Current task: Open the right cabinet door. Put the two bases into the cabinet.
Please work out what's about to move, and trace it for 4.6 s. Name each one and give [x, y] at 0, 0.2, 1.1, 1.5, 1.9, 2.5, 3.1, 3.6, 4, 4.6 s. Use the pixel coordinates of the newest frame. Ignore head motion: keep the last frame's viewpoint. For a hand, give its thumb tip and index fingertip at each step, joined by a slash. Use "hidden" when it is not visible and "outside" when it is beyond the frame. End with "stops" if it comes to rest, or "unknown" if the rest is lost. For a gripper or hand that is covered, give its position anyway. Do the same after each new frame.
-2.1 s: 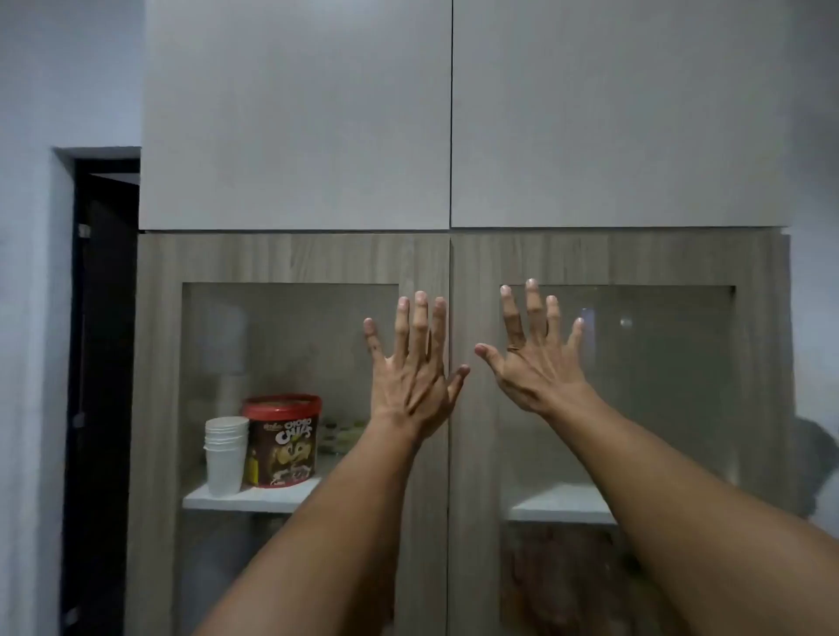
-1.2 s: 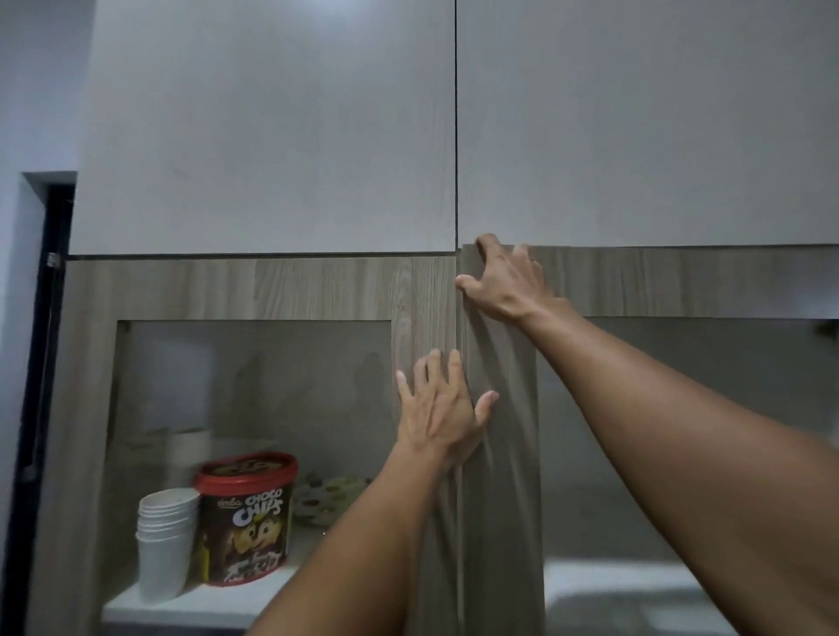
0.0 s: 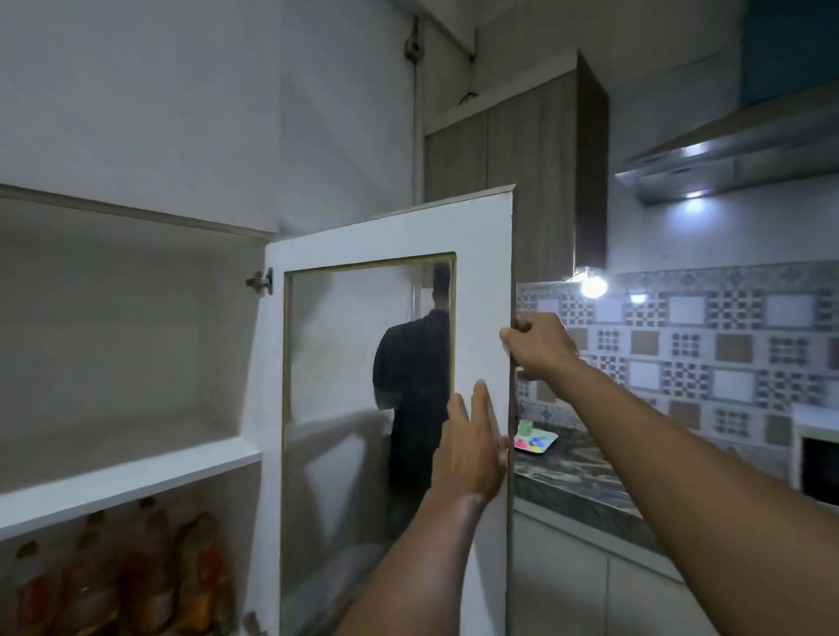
wood-framed glass cabinet door: [387, 433] [407, 418] [401, 512] stops
left hand: [507, 435]/[483, 378] [520, 437]/[506, 381] [127, 618]/[35, 523] unknown
right hand: [501, 330]/[498, 342] [528, 339]/[522, 340] [149, 477]/[150, 428] unknown

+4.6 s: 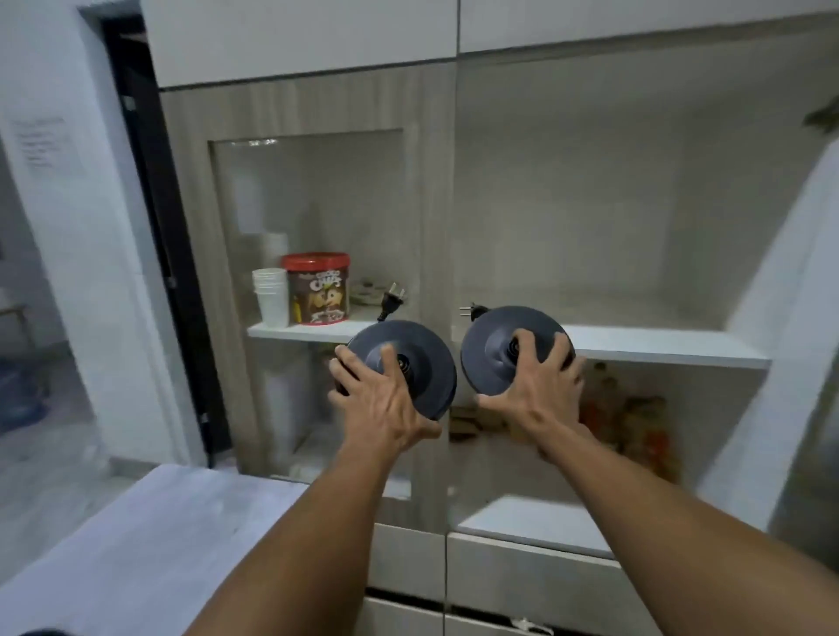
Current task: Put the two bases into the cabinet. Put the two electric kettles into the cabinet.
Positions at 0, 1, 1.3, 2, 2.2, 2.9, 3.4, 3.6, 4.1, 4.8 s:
round black kettle base: [397, 370] [550, 297] [540, 309] [539, 321] stops
round black kettle base: [515, 351] [625, 306] [600, 310] [599, 319] stops
steel electric kettle with black lid: outside outside outside outside outside outside outside outside outside [572, 404]
steel electric kettle with chrome-rimmed lid: outside outside outside outside outside outside outside outside [171, 628] [737, 395]
left hand: [442, 424]/[384, 352] [574, 324]/[527, 290] [569, 326]/[518, 294] [530, 328]/[486, 300] [461, 348]/[405, 313] outside outside outside outside [586, 324]/[557, 349]
right hand: [477, 395]/[517, 337] [597, 325]/[627, 298] [574, 321]/[606, 306] [550, 327]/[569, 300] [479, 349]/[495, 313] outside outside outside [115, 628]/[152, 621] [754, 320]/[764, 335]

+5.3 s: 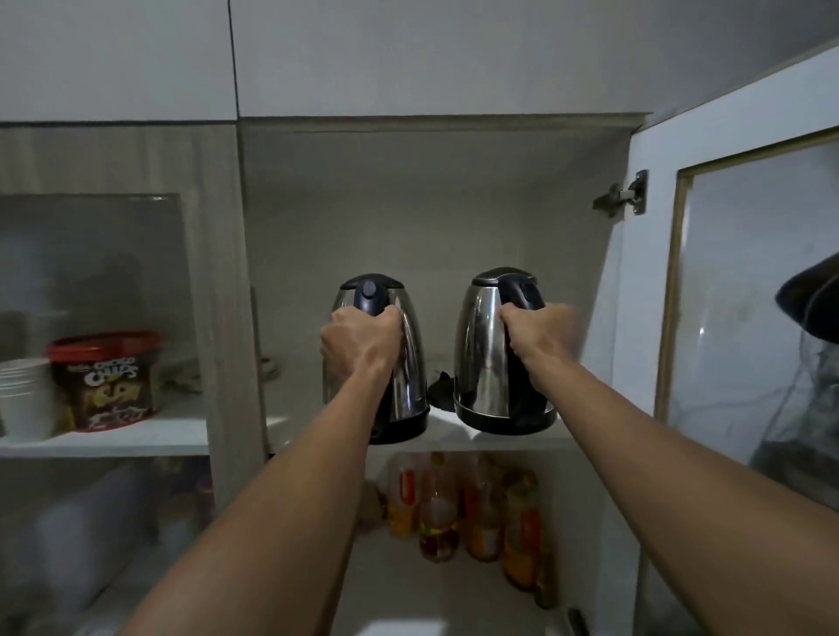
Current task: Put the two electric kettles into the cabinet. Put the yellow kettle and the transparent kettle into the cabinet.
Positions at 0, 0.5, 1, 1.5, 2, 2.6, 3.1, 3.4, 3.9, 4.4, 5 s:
round black kettle base: [385, 404] [385, 404] [385, 404] [385, 404] [385, 404] [407, 389] [415, 375] [412, 376] [398, 377] stops
round black kettle base: [448, 395] [448, 395] [448, 395] [448, 395] [448, 395] [451, 391] [454, 372] [455, 370] [461, 372] stops
steel electric kettle with black lid: [376, 358] [380, 338] [384, 343] [380, 349] [374, 348] [392, 336] [402, 326] [403, 326] [389, 307] stops
steel electric kettle with chrome-rimmed lid: [503, 351] [464, 336] [458, 342] [461, 346] [457, 349] [462, 339] [459, 327] stops
left hand: [385, 305]/[381, 329] [391, 299]/[384, 313] [393, 311]/[392, 325] [379, 324]/[372, 327] [374, 328]/[373, 330] [402, 368]/[386, 365] [411, 355]/[395, 352] [411, 362]/[387, 362] [354, 392]/[338, 385] unknown
right hand: [504, 310]/[507, 323] [465, 304]/[470, 315] [462, 316]/[465, 322] [460, 324]/[464, 327] [456, 328]/[462, 329] [453, 372]/[470, 371] [453, 354]/[471, 351] [454, 361]/[486, 357] [414, 381]/[421, 375] outside unknown

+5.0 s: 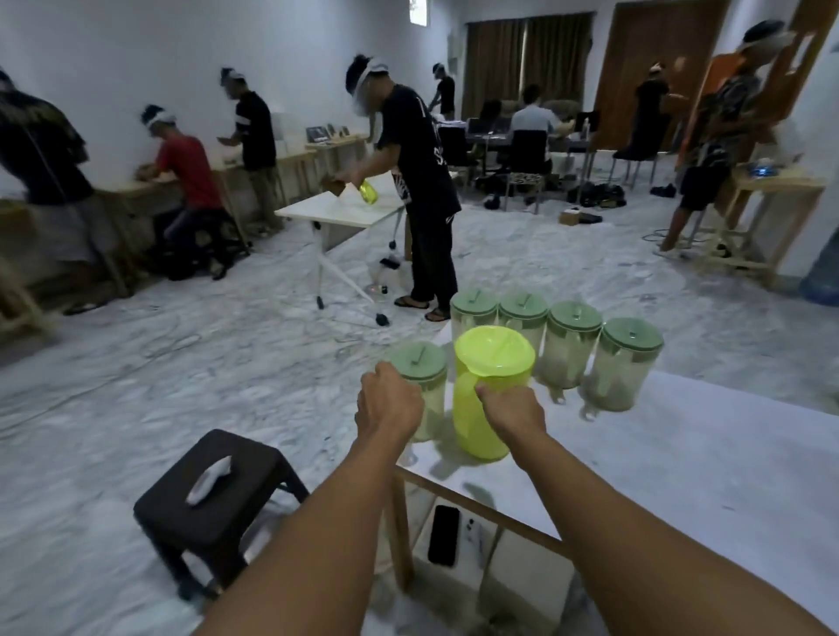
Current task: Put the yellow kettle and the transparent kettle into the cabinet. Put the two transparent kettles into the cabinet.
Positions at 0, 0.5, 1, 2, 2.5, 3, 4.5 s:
yellow plastic pitcher: [490, 391] [482, 382] [628, 503] hidden hidden hidden hidden
transparent pitcher with green lid: [419, 389] [413, 380] [542, 367] hidden hidden hidden hidden
left hand: [411, 382]/[390, 373] [443, 401]/[432, 409] [585, 340]/[589, 362] unknown
right hand: [479, 378]/[494, 400] [447, 381]/[444, 389] [715, 419]/[663, 459] unknown

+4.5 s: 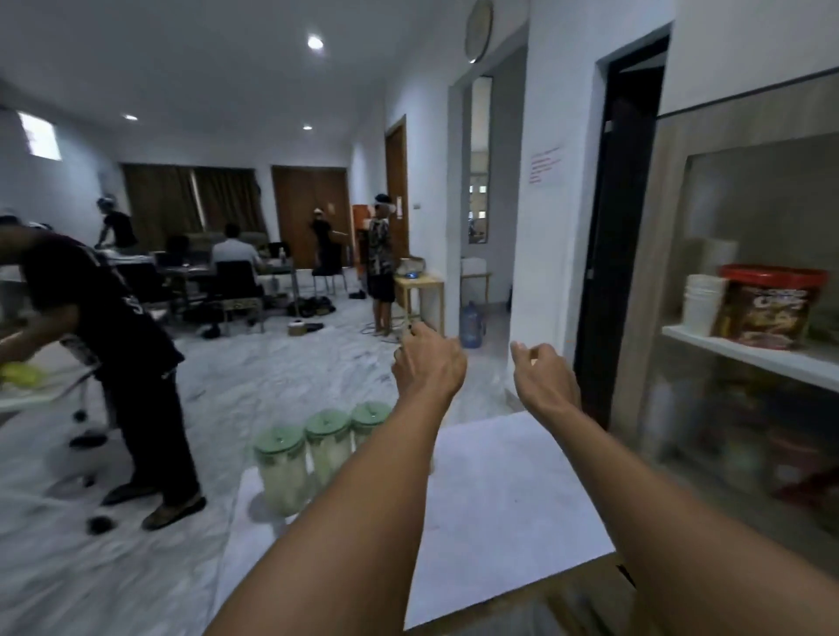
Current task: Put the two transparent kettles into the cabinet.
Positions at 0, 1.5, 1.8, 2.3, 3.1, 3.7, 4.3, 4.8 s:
transparent pitcher with green lid: [283, 468] [257, 427] [360, 395] outside outside outside outside outside
transparent pitcher with green lid: [329, 446] [337, 423] [462, 409] outside hidden hidden hidden hidden
left hand: [451, 330]/[422, 330] [277, 387]/[278, 415] [380, 344]/[379, 371] outside outside outside outside [607, 314]/[583, 337]
right hand: [519, 340]/[526, 358] [351, 388]/[350, 406] [481, 368]/[473, 391] outside unknown

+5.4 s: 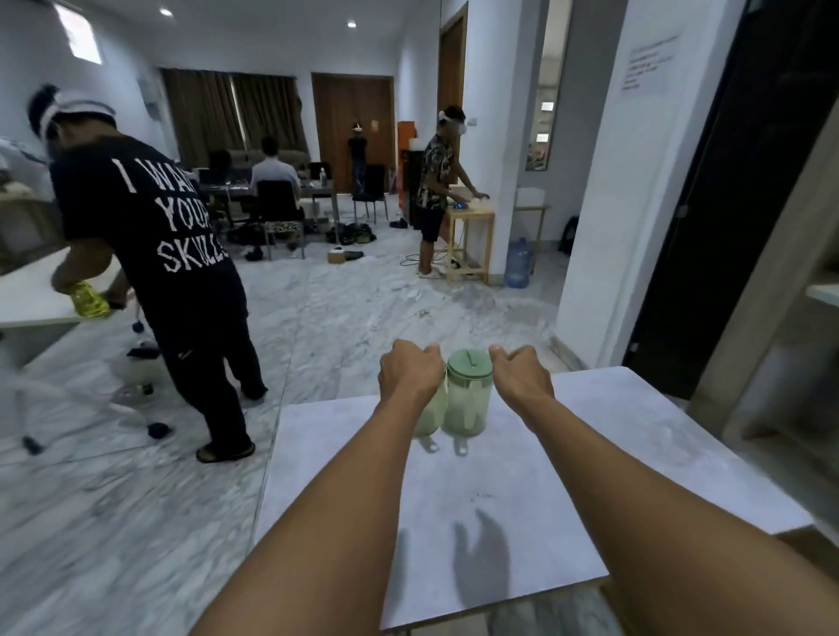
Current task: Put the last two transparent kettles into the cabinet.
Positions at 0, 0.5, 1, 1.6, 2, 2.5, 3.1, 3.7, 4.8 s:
transparent pitcher with green lid: [430, 407] [423, 377] [425, 371] [668, 394] outside hidden outside outside outside
transparent pitcher with green lid: [468, 391] [471, 380] [476, 376] [801, 464] hidden hidden outside outside outside
left hand: [429, 343]/[416, 361] [439, 374]/[436, 396] [438, 347]/[440, 368] [712, 351]/[712, 370] outside unknown
right hand: [498, 343]/[511, 360] [463, 378]/[466, 403] [481, 354]/[471, 369] outside/[788, 429] unknown

